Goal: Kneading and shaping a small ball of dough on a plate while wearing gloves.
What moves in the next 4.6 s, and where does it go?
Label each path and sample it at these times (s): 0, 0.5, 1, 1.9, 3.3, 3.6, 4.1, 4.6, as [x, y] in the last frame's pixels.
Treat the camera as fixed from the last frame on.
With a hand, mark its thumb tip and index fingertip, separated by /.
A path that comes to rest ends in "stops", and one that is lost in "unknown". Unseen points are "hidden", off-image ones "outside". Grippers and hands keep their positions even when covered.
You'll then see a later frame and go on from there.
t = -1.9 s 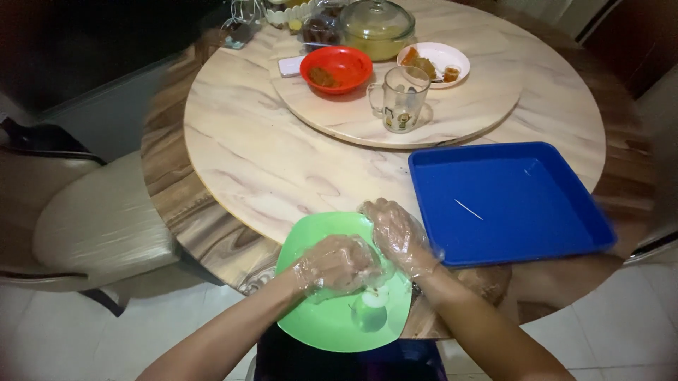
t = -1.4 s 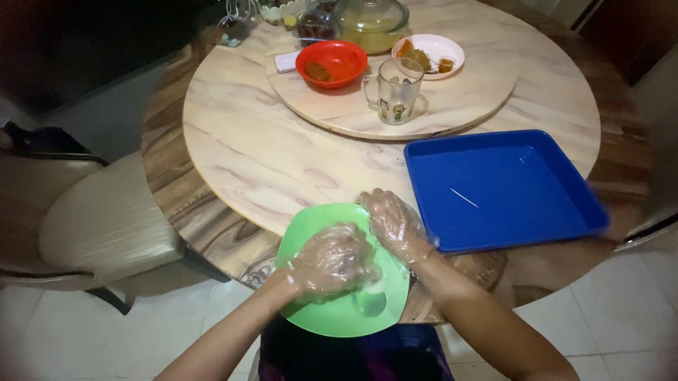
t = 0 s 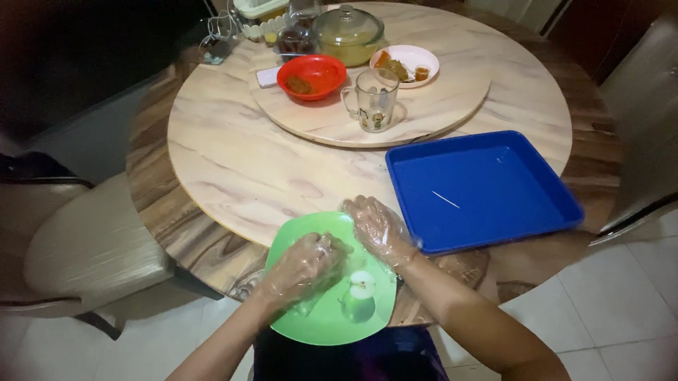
left hand: [333, 260]/[333, 258] [343, 275]/[339, 267] [360, 273]/[347, 281] [346, 258]/[344, 254] [357, 276]/[353, 273] [362, 273]/[354, 273] [354, 267]/[351, 256] [363, 268]/[363, 254]

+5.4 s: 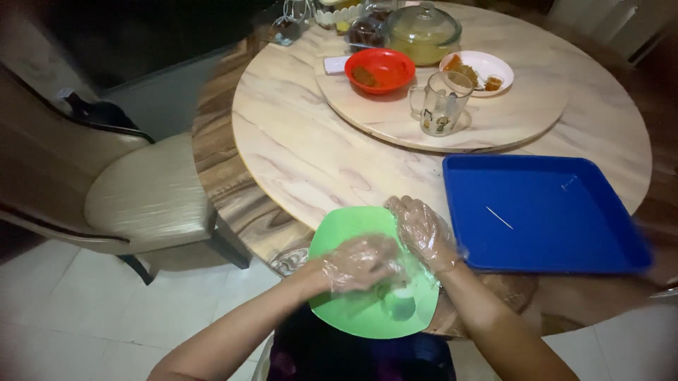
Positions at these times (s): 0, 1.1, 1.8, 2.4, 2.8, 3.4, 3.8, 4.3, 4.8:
left hand: [405, 273]/[392, 270] [401, 266]/[389, 268] [401, 295]/[386, 278] [400, 272]/[392, 267] [410, 282]/[390, 284] [400, 280]/[398, 272] [404, 269]/[397, 268] [399, 282]/[391, 285] [392, 289]/[375, 281]

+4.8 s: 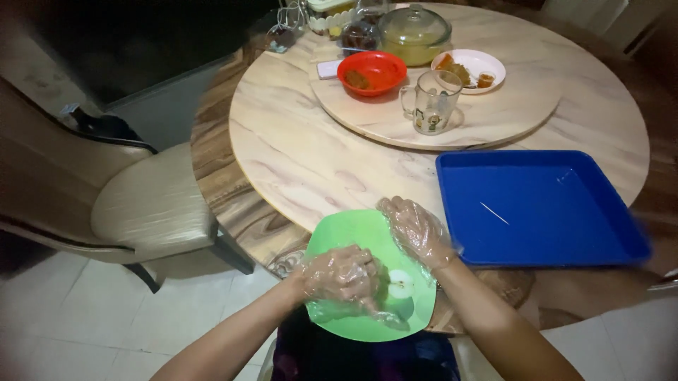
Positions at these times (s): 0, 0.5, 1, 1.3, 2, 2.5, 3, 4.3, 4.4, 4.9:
small brown dough ball: [375, 277] hidden hidden hidden hidden hidden hidden hidden hidden [385, 265]
left hand: [385, 285]/[368, 278] [391, 283]/[386, 285] [404, 279]/[396, 278] [392, 270]/[389, 256] [397, 271]/[384, 271] [398, 269]/[380, 273] [390, 276]/[383, 260] [397, 277]/[385, 275] [393, 280]/[382, 270] [389, 294]/[380, 272]

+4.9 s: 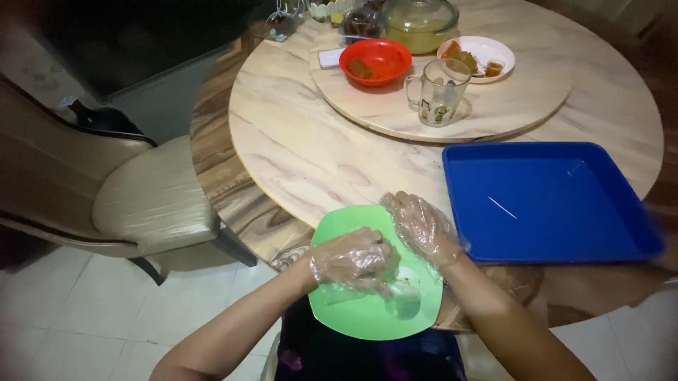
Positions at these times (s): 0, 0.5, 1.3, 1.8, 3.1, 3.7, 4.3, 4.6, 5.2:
small brown dough ball: [388, 261] hidden hidden [381, 261] hidden hidden [377, 250] [378, 253] [380, 258]
left hand: [392, 291]/[383, 269] [400, 271]/[384, 268] [391, 265]/[384, 255] [377, 265]/[370, 260] [403, 279]/[397, 266] [406, 263]/[395, 261] [378, 260]/[369, 230] [337, 257]/[339, 256] [340, 251]/[339, 249]
right hand: [399, 209]/[393, 210] [396, 215]/[392, 210] [398, 213]/[390, 209] [399, 211]/[390, 210] [398, 214]/[390, 211] [399, 214]/[390, 210] [379, 212]/[378, 206] [371, 266]/[355, 256] [364, 254]/[373, 261]

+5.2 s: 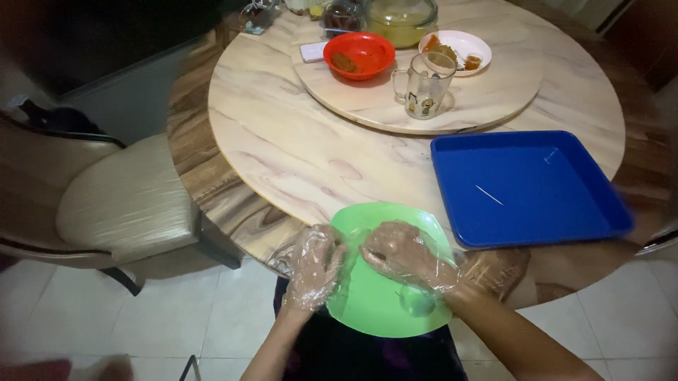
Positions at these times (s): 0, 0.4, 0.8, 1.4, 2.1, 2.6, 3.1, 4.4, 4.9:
small brown dough ball: [379, 250] [376, 227] [367, 246] [362, 246] [367, 245] [365, 244] [354, 240] [362, 265] [369, 254]
left hand: [341, 246]/[338, 244] [332, 234]/[331, 218] [330, 234]/[327, 221] [328, 236]/[328, 228] [326, 237]/[327, 230] [328, 237]/[329, 227] [328, 237]/[328, 227] [326, 225]/[321, 215] [328, 219]/[323, 216]
right hand: [364, 246]/[372, 254] [361, 245]/[378, 241] [353, 260]/[363, 233] [345, 244]/[366, 249] [350, 266]/[361, 244] [344, 249]/[366, 250] [339, 262]/[349, 237] [343, 282]/[354, 264] [348, 258]/[366, 258]

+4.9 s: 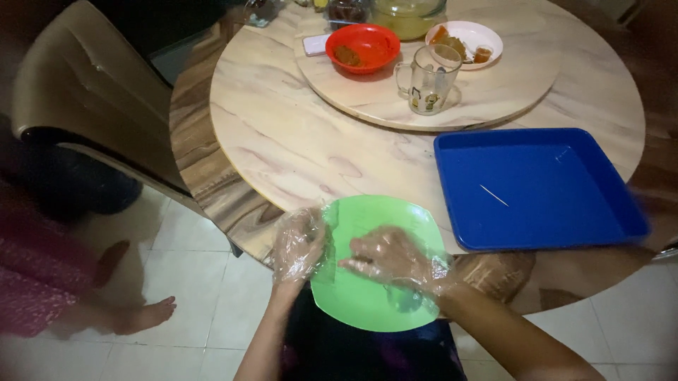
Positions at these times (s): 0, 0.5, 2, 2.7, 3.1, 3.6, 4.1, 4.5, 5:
small brown dough ball: [366, 257] [363, 268] [367, 287] [352, 266] [353, 268] [353, 271] [353, 274] [362, 266] [373, 256]
right hand: [344, 260]/[363, 261] [344, 297]/[347, 263] [347, 304]/[363, 288] [352, 321]/[336, 278] [342, 305]/[326, 270] [334, 283]/[361, 274] [343, 307]/[357, 273] [339, 307]/[352, 288] [353, 287]/[359, 255]

